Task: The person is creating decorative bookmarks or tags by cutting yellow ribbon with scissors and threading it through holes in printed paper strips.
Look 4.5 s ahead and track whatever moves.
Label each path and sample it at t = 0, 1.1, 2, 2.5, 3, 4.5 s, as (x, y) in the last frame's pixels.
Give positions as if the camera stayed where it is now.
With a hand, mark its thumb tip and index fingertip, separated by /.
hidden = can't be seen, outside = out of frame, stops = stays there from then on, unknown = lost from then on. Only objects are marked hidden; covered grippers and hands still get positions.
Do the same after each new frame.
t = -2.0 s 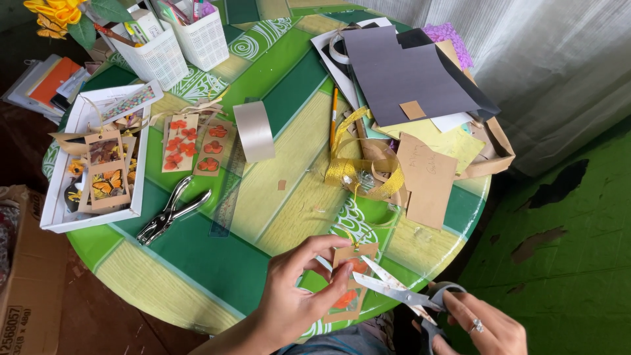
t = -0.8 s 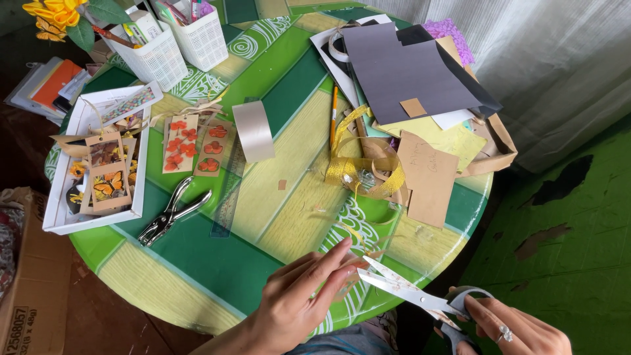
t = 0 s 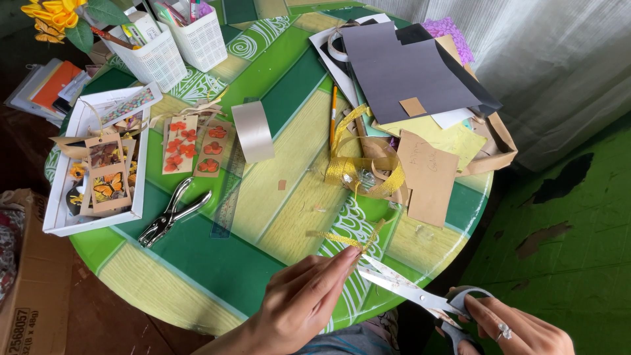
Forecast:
black-handled scissors: (426, 300) (426, 251) (384, 318) (385, 319) (386, 320) (397, 318)
two-flower bookmark with yellow ribbon: (347, 271) (344, 287) (346, 300) (347, 298) (351, 301) (358, 315)
left hand: (348, 265)/(347, 250) (345, 262)/(331, 210) (345, 276)/(338, 242) (346, 276)/(340, 245) (350, 281)/(340, 246) (362, 289)/(365, 262)
right hand: (460, 334)/(463, 296) (437, 286)/(436, 259) outside/(375, 348) unknown

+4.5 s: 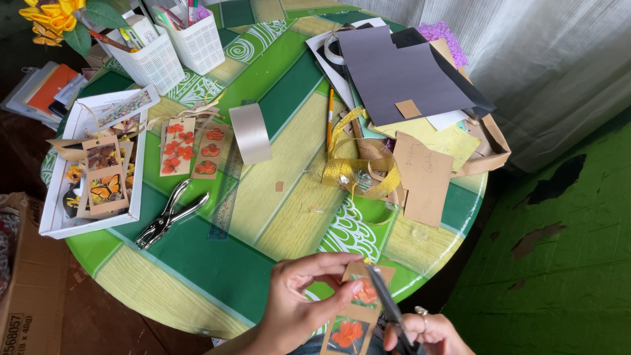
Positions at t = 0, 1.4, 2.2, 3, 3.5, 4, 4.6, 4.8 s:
black-handled scissors: (393, 315) (372, 219) (360, 211) stops
two-flower bookmark with yellow ribbon: (356, 312) (336, 271) (317, 239) (333, 296) (336, 291) (335, 277) (347, 272) (347, 273)
left hand: (359, 286)/(363, 259) (338, 249)/(326, 196) (350, 259)/(348, 293) (339, 268)/(328, 212) (343, 267)/(346, 235) (336, 251)/(338, 243) (345, 274)/(350, 271) (339, 258)/(340, 251)
right hand: outside/(389, 348) (387, 227)/(381, 218) (361, 262)/(362, 254) (368, 251)/(366, 250) (364, 252)/(360, 250) (359, 249)/(357, 244) (356, 236)/(359, 237) (351, 227)/(352, 230)

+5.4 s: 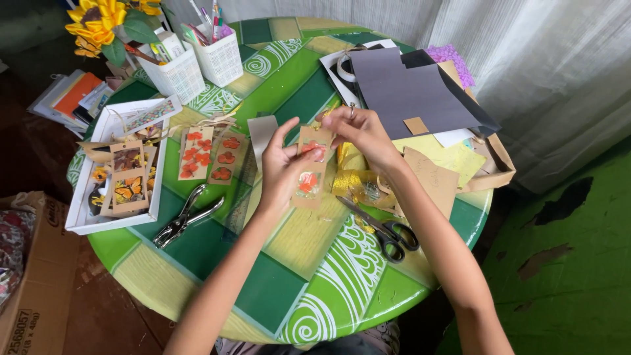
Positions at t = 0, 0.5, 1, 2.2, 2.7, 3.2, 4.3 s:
two-flower bookmark with yellow ribbon: (312, 168) (305, 175) (312, 184) (318, 201) (309, 215) (311, 209) (317, 213)
left hand: (320, 152)/(299, 118) (316, 166)/(286, 121) (322, 173)/(308, 136) (328, 169)/(332, 172) (326, 180)/(326, 189) (329, 175)/(333, 180) (334, 181)/(338, 183)
right hand: (323, 122)/(319, 126) (316, 143)/(311, 138) (325, 141)/(321, 138) (331, 157)/(325, 144) (329, 154)/(324, 144) (352, 121)/(324, 136) (324, 164)/(315, 163)

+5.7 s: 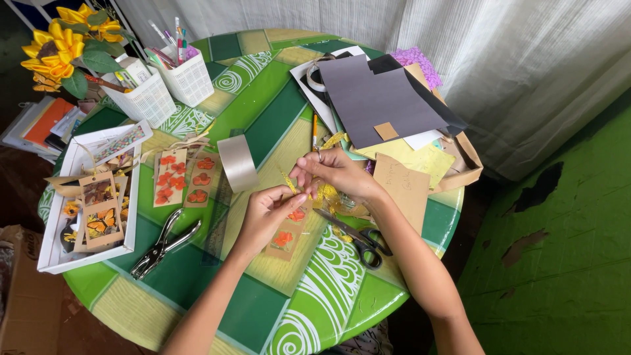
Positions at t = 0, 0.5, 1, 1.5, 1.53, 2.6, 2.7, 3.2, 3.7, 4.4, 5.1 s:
two-flower bookmark with yellow ribbon: (289, 228) (289, 228) (289, 226) (290, 230) (289, 228) (289, 228) (289, 228) (289, 225) (275, 206) (292, 167) (293, 168)
left hand: (303, 200)/(306, 202) (299, 199)/(300, 203) (298, 195)/(302, 201) (307, 204)/(309, 203) (307, 204)/(309, 203) (303, 200)/(306, 197) (302, 202)/(305, 199) (301, 196)/(302, 192) (278, 175)/(276, 168) (282, 180)/(289, 176) (298, 192)/(295, 187)
right hand: (298, 160)/(293, 177) (300, 159)/(294, 178) (300, 184)/(289, 179) (304, 186)/(295, 170) (304, 186)/(295, 169) (300, 177)/(292, 176) (297, 190)/(289, 182) (302, 160)/(290, 151) (285, 197)/(280, 195) (306, 150)/(302, 155) (303, 149)/(299, 154)

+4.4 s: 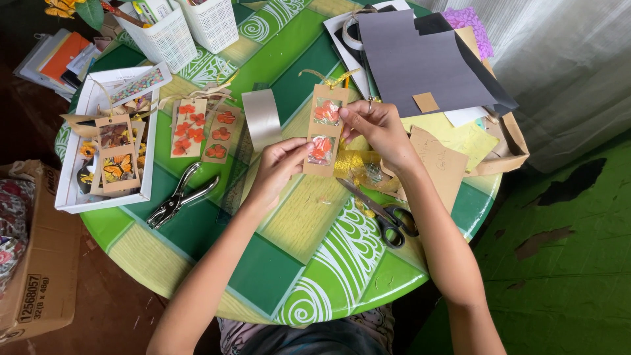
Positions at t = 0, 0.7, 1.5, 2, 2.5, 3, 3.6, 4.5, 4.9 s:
two-flower bookmark with yellow ribbon: (323, 131) (325, 132) (208, 90) (200, 95) (199, 95) (170, 95) (203, 119) (206, 124) (196, 112)
roll of packing tape: (261, 119) (261, 119) (254, 109) (283, 66) (315, 58) (303, 61) stops
three-flower brown bookmark: (221, 135) (221, 135) (221, 135) (221, 135) (221, 135) (221, 135) (223, 128) (226, 134) (222, 121)
stack of bookmarks with small red flowers on top: (188, 127) (188, 127) (188, 127) (188, 127) (188, 127) (187, 118) (185, 111) (190, 108) (174, 100)
clear plastic ruler: (239, 169) (239, 169) (239, 169) (239, 169) (239, 169) (239, 169) (239, 169) (243, 161) (243, 153)
left hand: (311, 145)/(318, 142) (328, 160)/(324, 154) (210, 101)/(213, 102) (205, 106)/(205, 105) (207, 103)/(207, 106) (174, 104)/(173, 99) (202, 128)/(190, 123) (206, 126)/(195, 117) (192, 112)/(177, 103)
right hand: (341, 113)/(336, 120) (339, 112)/(333, 117) (248, 113)/(267, 115) (279, 42)/(281, 54) (300, 78)/(302, 69) (243, 113)/(242, 105) (219, 138)/(235, 98) (219, 141)/(231, 94) (214, 138)/(227, 87)

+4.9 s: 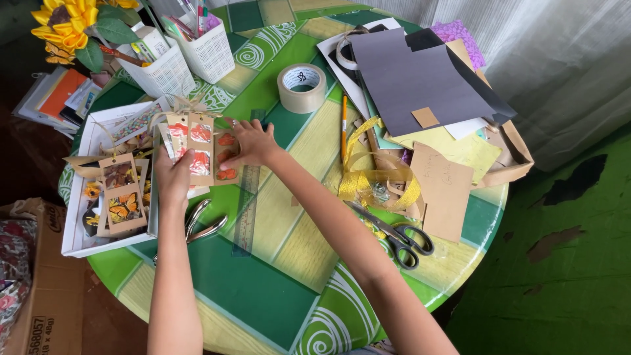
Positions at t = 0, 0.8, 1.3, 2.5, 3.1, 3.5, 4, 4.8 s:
two-flower bookmark with yellow ribbon: (200, 150) (199, 153) (203, 150) (232, 157) stops
three-flower brown bookmark: (228, 158) (230, 153) (230, 142) (270, 124) (326, 193) (341, 188) (327, 196) (297, 207)
stack of bookmarks with small red flowers on top: (177, 138) (175, 143) (178, 138) (211, 166) stops
left hand: (195, 147)/(179, 139) (190, 154)/(170, 140) (200, 150)/(176, 139) (193, 150)/(151, 130) (310, 177)/(312, 163) (305, 171)/(308, 173) (306, 172)/(313, 179) (296, 180)/(302, 171)
right hand: (218, 170)/(227, 118) (226, 179)/(224, 121) (223, 166)/(225, 139) (275, 117)/(276, 97) (334, 232)/(334, 200) (416, 245)/(419, 224) (413, 252)/(412, 239) (242, 212)/(244, 200)

